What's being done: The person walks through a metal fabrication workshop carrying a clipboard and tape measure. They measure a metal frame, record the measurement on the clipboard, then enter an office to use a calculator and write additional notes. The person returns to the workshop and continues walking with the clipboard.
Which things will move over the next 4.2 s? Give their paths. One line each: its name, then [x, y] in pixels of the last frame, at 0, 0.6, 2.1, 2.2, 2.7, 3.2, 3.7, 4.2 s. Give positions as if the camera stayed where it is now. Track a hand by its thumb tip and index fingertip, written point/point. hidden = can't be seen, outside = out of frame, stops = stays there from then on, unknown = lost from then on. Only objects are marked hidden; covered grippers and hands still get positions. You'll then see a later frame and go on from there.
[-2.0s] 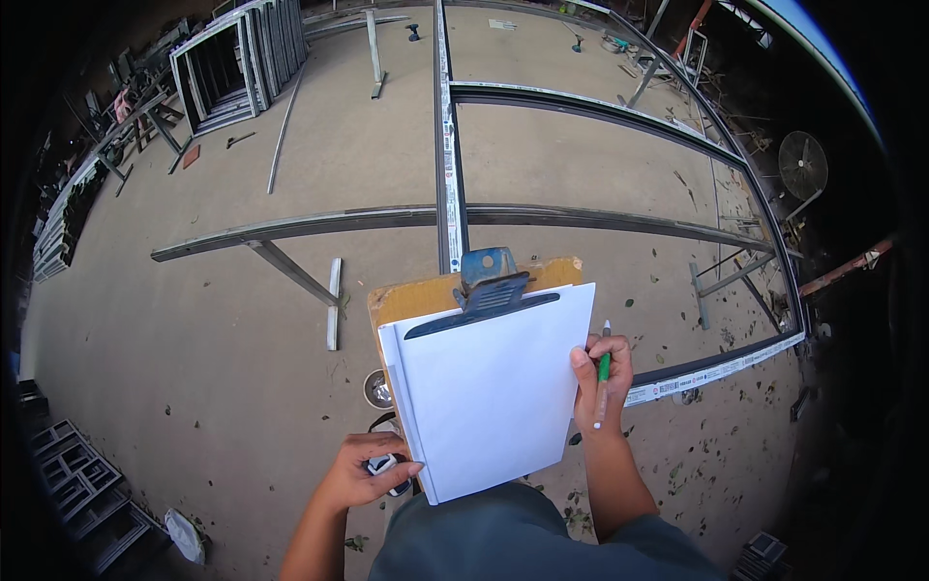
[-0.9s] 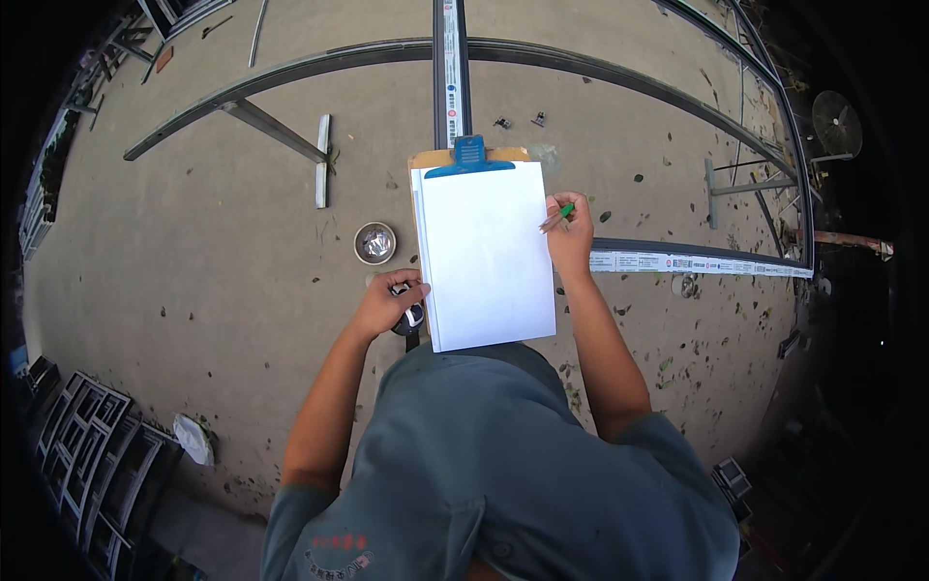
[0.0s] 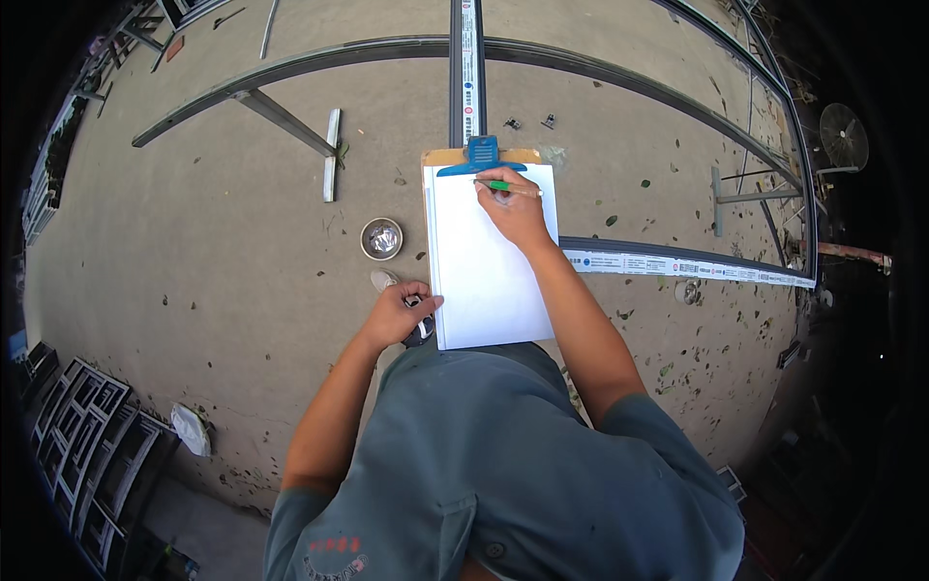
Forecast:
green and white pen: [505, 186] [498, 184] [496, 188] [495, 188] [493, 184] [490, 186] [485, 189] [479, 187]
right hand: [478, 188]/[482, 181] [472, 185]/[476, 179] [470, 188]/[473, 180] [469, 188]/[471, 181] [468, 187]/[470, 179] [464, 189]/[467, 181] [458, 191]/[460, 184] [454, 188]/[456, 183]

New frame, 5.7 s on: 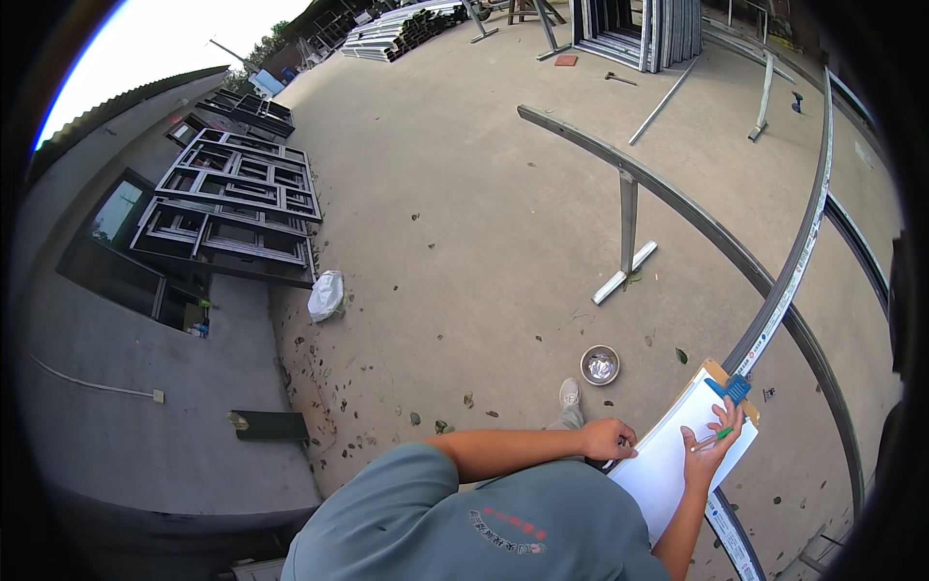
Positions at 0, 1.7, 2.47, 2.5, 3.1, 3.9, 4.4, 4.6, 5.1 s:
clipboard with white paper and blue clip: [682, 450] [677, 452] outside outside outside hidden hidden hidden hidden
black and silver tape measure: [605, 462] [613, 431] outside outside outside hidden hidden hidden hidden
green and white pen: [714, 439] outside outside outside outside outside outside outside outside
left hand: [632, 456]/[629, 447] [643, 432]/[639, 433] outside outside unknown
right hand: [689, 426]/[737, 407] outside outside outside outside outside outside outside outside

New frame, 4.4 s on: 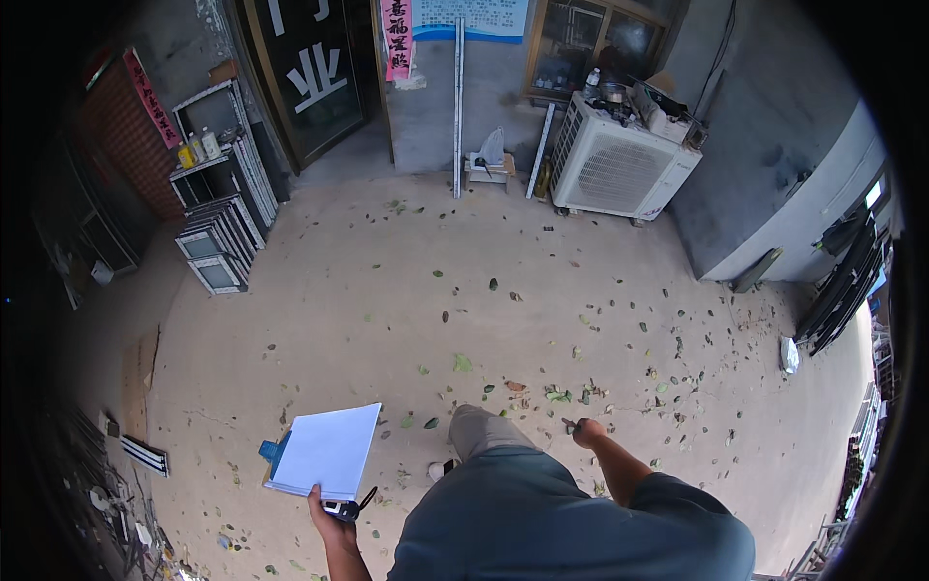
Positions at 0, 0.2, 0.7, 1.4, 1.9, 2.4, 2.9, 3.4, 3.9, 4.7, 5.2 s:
clipboard with white paper and blue clip: [324, 452] [293, 398] [246, 346] [165, 318] [142, 314] [124, 312] [101, 290] [99, 289] [108, 270] [131, 222] [147, 195]
black and silver tape measure: [341, 510] [305, 457] [256, 389] [170, 342] [146, 320] [125, 320] [99, 302] [97, 297] [106, 277] hidden hidden
green and white pen: [572, 426] [534, 403] [425, 262] [286, 244] [242, 217] [203, 229] [185, 192] [175, 194] hidden hidden hidden
pink and yellow checked curtain: [128, 145] [128, 145] [128, 145] [128, 145] [128, 145] [128, 145] [128, 145] [128, 145] [128, 145] [161, 123] [178, 104]
left hand: [315, 489]/[322, 478] [279, 431]/[289, 426] [232, 368]/[243, 370] [156, 333]/[164, 336] [135, 323]/[140, 321] [118, 321]/[122, 319] [94, 298]/[97, 299] [92, 294]/[96, 295] [106, 272]/[107, 276] [129, 222]/[128, 227] [149, 202]/[149, 204]
right hand: [574, 433]/[576, 428] [533, 406]/[539, 408] [427, 267]/[431, 267] [286, 245]/[291, 244] [242, 217]/[248, 217] [203, 228]/[207, 229] [187, 192]/[188, 191] [178, 188]/[179, 185] [151, 204]/[152, 204] [155, 130]/[159, 121] [179, 86]/[181, 78]

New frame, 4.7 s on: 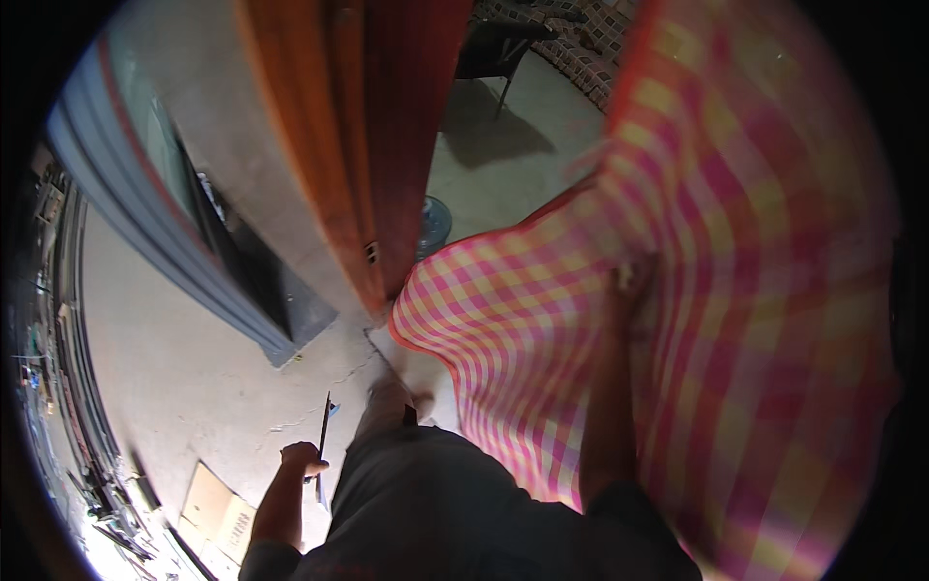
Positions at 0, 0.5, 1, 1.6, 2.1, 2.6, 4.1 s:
clipboard with white paper and blue clip: [322, 447] [399, 334] [467, 240] [568, 82] [592, 38] [551, 8] outside
black and silver tape measure: hidden hidden hidden [555, 86] [579, 41] [554, 18] outside
pink and yellow checked curtain: [653, 320] [709, 307] [663, 305] hidden hidden hidden outside
left hand: [324, 470]/[314, 469] [394, 361]/[390, 363] [471, 262]/[459, 265] [567, 84]/[560, 87] [583, 35]/[582, 40] [549, 9]/[549, 13] outside
right hand: [614, 268]/[649, 257] [762, 267]/[787, 273] [605, 290]/[611, 290] [630, 162]/[631, 161] [617, 142]/[620, 150] [599, 73]/[600, 75] outside

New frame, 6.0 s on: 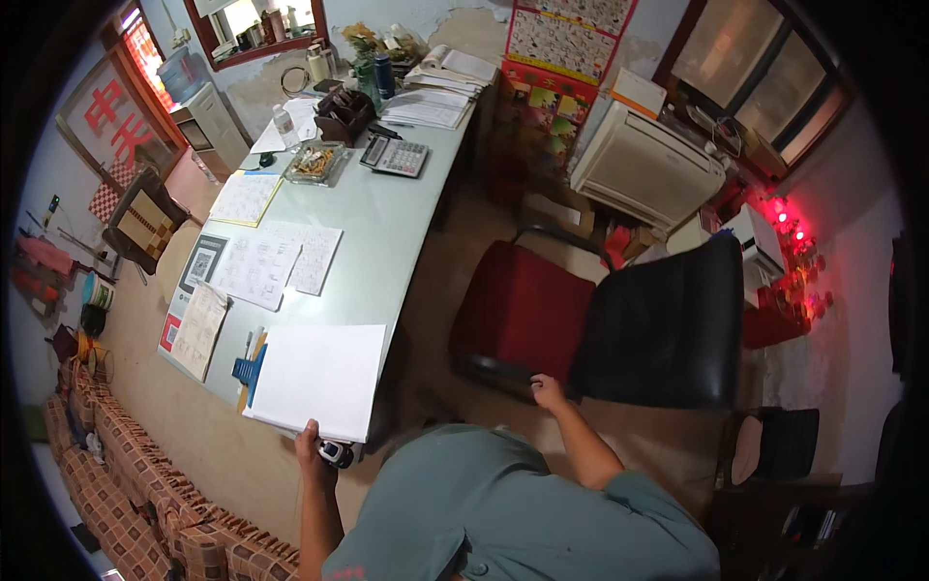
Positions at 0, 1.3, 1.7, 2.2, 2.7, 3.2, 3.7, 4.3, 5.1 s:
clipboard with white paper and blue clip: [315, 378] [289, 331] [299, 283] [315, 264] [317, 266] [320, 270] stops
black and silver tape measure: [335, 453] [328, 378] [340, 325] [349, 300] [351, 299] [356, 302] stops
black office chair with red seat: [588, 322] [522, 265] stops
left hand: [311, 422]/[322, 411] [297, 362]/[304, 357] [303, 313]/[315, 310] [318, 286]/[328, 288] [319, 283]/[327, 288] [324, 289]/[332, 291] stops
right hand: [537, 387]/[535, 382] [422, 183]/[428, 166] [421, 171]/[424, 157] [416, 199]/[407, 183] [425, 195]/[416, 176] [425, 179]/[421, 160] [420, 177]/[416, 158] [417, 183]/[413, 164] [440, 173]/[440, 165]

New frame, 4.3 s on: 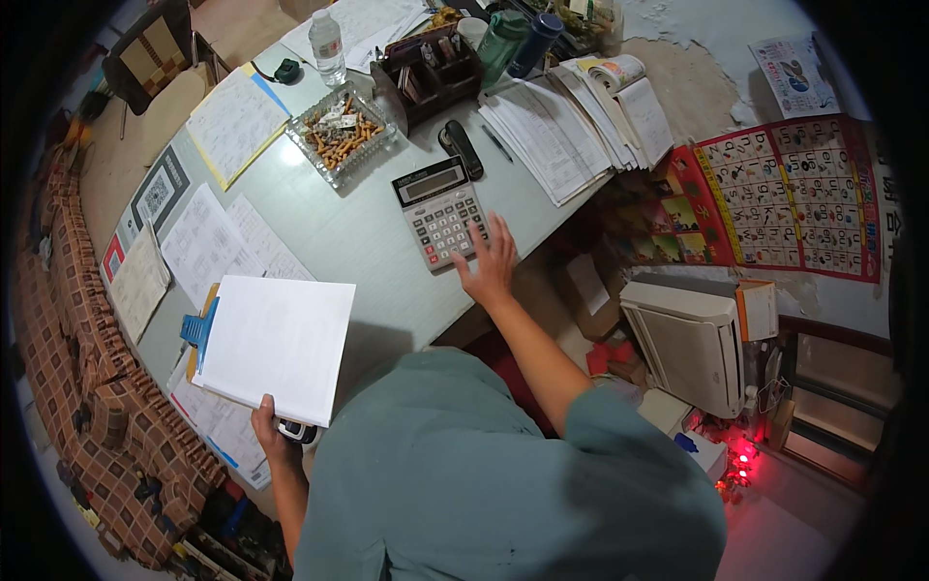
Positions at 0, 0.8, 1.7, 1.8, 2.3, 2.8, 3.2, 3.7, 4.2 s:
clipboard with white paper and blue clip: [273, 347] [276, 348] [271, 351] [273, 345] [316, 289] [331, 281] stops
black and silver tape measure: [298, 431] [300, 430] [295, 430] [297, 425] [319, 373] [307, 363] [307, 367] [293, 387] [294, 385]
dark gray pen: [496, 144] [496, 144] [495, 147] [501, 153] [554, 224] [518, 257] [508, 261] stops
left hand: [265, 397]/[279, 385] [267, 398]/[279, 383] [264, 400]/[277, 388] [266, 394]/[277, 381] [307, 335]/[318, 336] [313, 326]/[320, 332] [308, 332]/[308, 345] [284, 355]/[281, 373] [282, 353]/[281, 373]
right hand: [458, 257]/[472, 226] [499, 247]/[507, 232] [507, 162]/[509, 156] [511, 169]/[514, 161] [541, 205]/[548, 202] [527, 231]/[529, 221] [514, 242]/[519, 231] stops

